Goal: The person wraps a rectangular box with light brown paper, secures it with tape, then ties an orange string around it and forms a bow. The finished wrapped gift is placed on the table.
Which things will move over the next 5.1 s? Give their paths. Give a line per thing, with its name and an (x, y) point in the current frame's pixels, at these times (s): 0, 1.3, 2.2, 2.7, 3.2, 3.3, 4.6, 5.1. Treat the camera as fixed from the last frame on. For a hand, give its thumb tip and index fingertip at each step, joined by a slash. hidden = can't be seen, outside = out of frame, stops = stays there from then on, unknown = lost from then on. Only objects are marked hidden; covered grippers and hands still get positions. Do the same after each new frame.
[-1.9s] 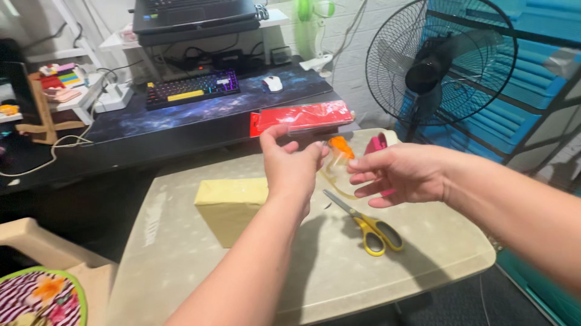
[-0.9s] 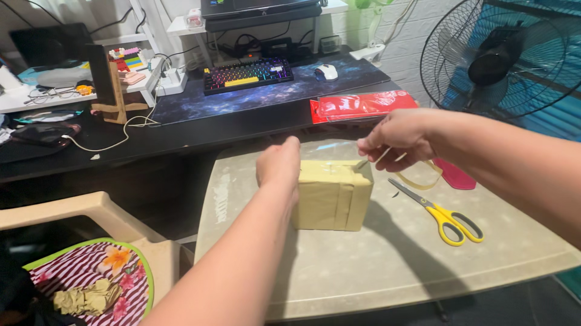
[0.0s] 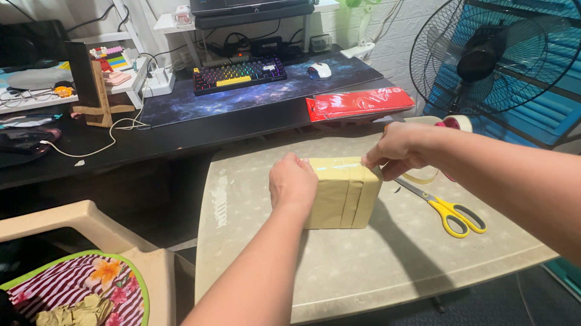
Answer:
left hand: (305, 161)/(301, 170) (300, 162)/(295, 147) (328, 184)/(330, 165) (331, 185)/(337, 164) (315, 188)/(323, 162) (317, 189)/(322, 167) (332, 203)/(337, 166) (323, 205)/(331, 169)
right hand: (365, 160)/(370, 163) (358, 159)/(364, 172) (348, 184)/(350, 169) (354, 185)/(348, 172) (355, 185)/(349, 165) (356, 185)/(348, 169) (359, 179)/(345, 167) (360, 181)/(356, 167)

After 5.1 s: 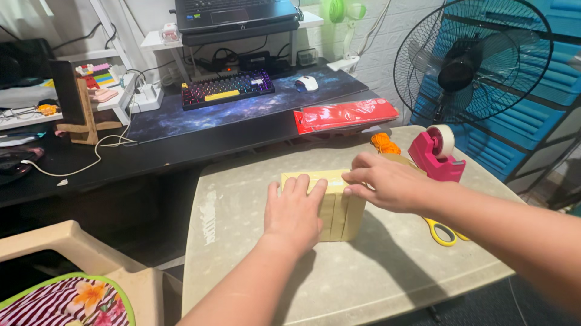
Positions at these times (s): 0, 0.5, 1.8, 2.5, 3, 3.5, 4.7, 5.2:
box wrapped in light brown paper: (327, 206) (321, 200) (305, 211) (302, 212) (314, 215) (316, 214) (312, 210) (312, 210)
left hand: (313, 219)/(320, 182) (297, 195)/(310, 172) (271, 222)/(266, 225) (267, 209)/(240, 215) (282, 204)/(275, 195) (333, 244)/(287, 210) (307, 207)/(299, 187) (310, 200)/(304, 179)
right hand: (349, 194)/(345, 180) (346, 191)/(326, 166) (344, 210)/(338, 207) (320, 194)/(315, 178) (336, 177)/(335, 168) (322, 168)/(322, 174) (328, 208)/(325, 186) (322, 212)/(318, 189)

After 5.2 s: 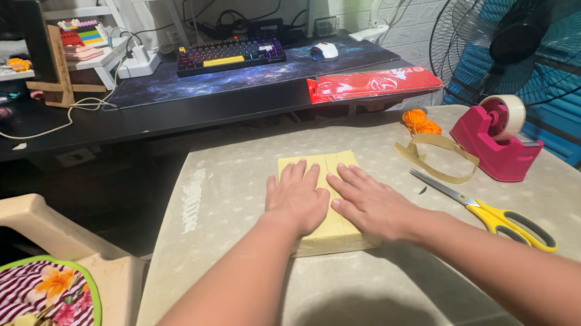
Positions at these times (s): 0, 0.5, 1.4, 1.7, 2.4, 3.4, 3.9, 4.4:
bundle of orange yarn: (420, 123) (420, 123) (420, 123) (420, 123) (420, 123) (410, 114) (392, 132) (358, 145)
left hand: (322, 188)/(314, 161) (327, 179)/(326, 160) (346, 182)/(339, 161) (288, 195)/(269, 199) (363, 166)/(355, 155) (394, 117)/(390, 123) (383, 115)/(379, 122) (340, 130)/(347, 126)
right hand: (336, 204)/(332, 175) (334, 206)/(333, 176) (346, 246)/(342, 208) (356, 194)/(369, 170) (415, 159)/(416, 156) (412, 106)/(410, 103) (414, 125)/(395, 117) (410, 136)/(396, 144)

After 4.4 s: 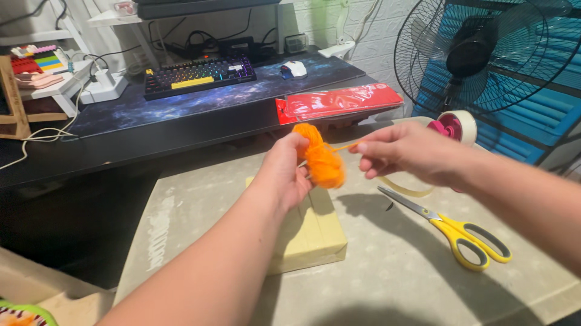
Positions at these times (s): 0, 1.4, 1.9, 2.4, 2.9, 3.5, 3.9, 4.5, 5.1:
bundle of orange yarn: (319, 157) (316, 149) (322, 161) (314, 158) (312, 155) (309, 148) (313, 167) (298, 170) (281, 178)
left hand: (303, 143)/(311, 139) (314, 149)/(306, 140) (324, 171)/(316, 147) (320, 169)/(314, 154) (324, 163)/(307, 150) (325, 150)/(303, 145) (320, 173)/(309, 156) (301, 165)/(294, 156) (281, 178)/(271, 161)
right hand: (364, 147)/(355, 154) (351, 139)/(345, 135) (345, 142)/(342, 138) (349, 157)/(342, 153) (339, 157)/(342, 151) (336, 165)/(342, 150) (358, 139)/(358, 137) (398, 135)/(393, 136) (439, 113)/(420, 116)

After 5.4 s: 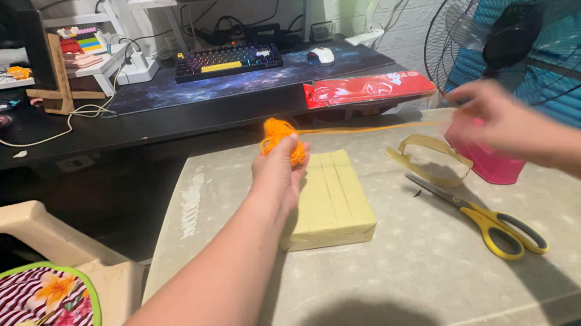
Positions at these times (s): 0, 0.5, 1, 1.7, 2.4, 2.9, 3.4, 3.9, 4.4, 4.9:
box wrapped in light brown paper: (327, 199) (327, 199) (327, 199) (327, 199) (327, 199) (327, 199) (327, 199) (319, 201) (310, 178) (322, 186)
bundle of orange yarn: (283, 142) (396, 174) (428, 186) (410, 202) (408, 200) (413, 206) (416, 209) (408, 215) (410, 206) (411, 219)
left hand: (293, 134)/(289, 132) (430, 131)/(386, 91) (338, 19)/(355, 26) (200, 105)/(197, 91) (258, 127)/(252, 128) (254, 162)/(258, 167) (251, 166)/(255, 173) (270, 184)/(267, 196) (280, 160)/(302, 175) (280, 180)/(271, 196)
right hand: (450, 131)/(452, 98) (454, 89)/(455, 94) (380, 104)/(368, 98) (409, 121)/(409, 120) (351, 117)/(348, 125) (347, 150)/(344, 152) (332, 150)/(338, 165) (328, 161)/(327, 178) (348, 126)/(321, 154) (340, 171)/(335, 191)

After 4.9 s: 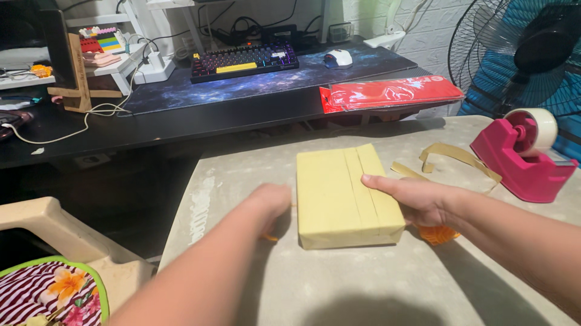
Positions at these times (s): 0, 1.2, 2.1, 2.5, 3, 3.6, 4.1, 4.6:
bundle of orange yarn: (438, 233) (437, 218) (430, 203) (425, 199) (430, 194) stops
left hand: (297, 185)/(287, 201) (257, 118)/(262, 124) (354, 138)/(353, 116) (377, 140)/(371, 143) (361, 149)/(368, 147) (367, 158)/(358, 142) (349, 163)/(355, 156) (361, 170)/(368, 153)
right hand: (362, 178)/(355, 198) (391, 152)/(382, 166) (396, 134)/(391, 128) (397, 135)/(377, 126) (392, 114)/(391, 125) (374, 116)/(373, 124) (364, 126)/(359, 132) (369, 125)/(363, 131)

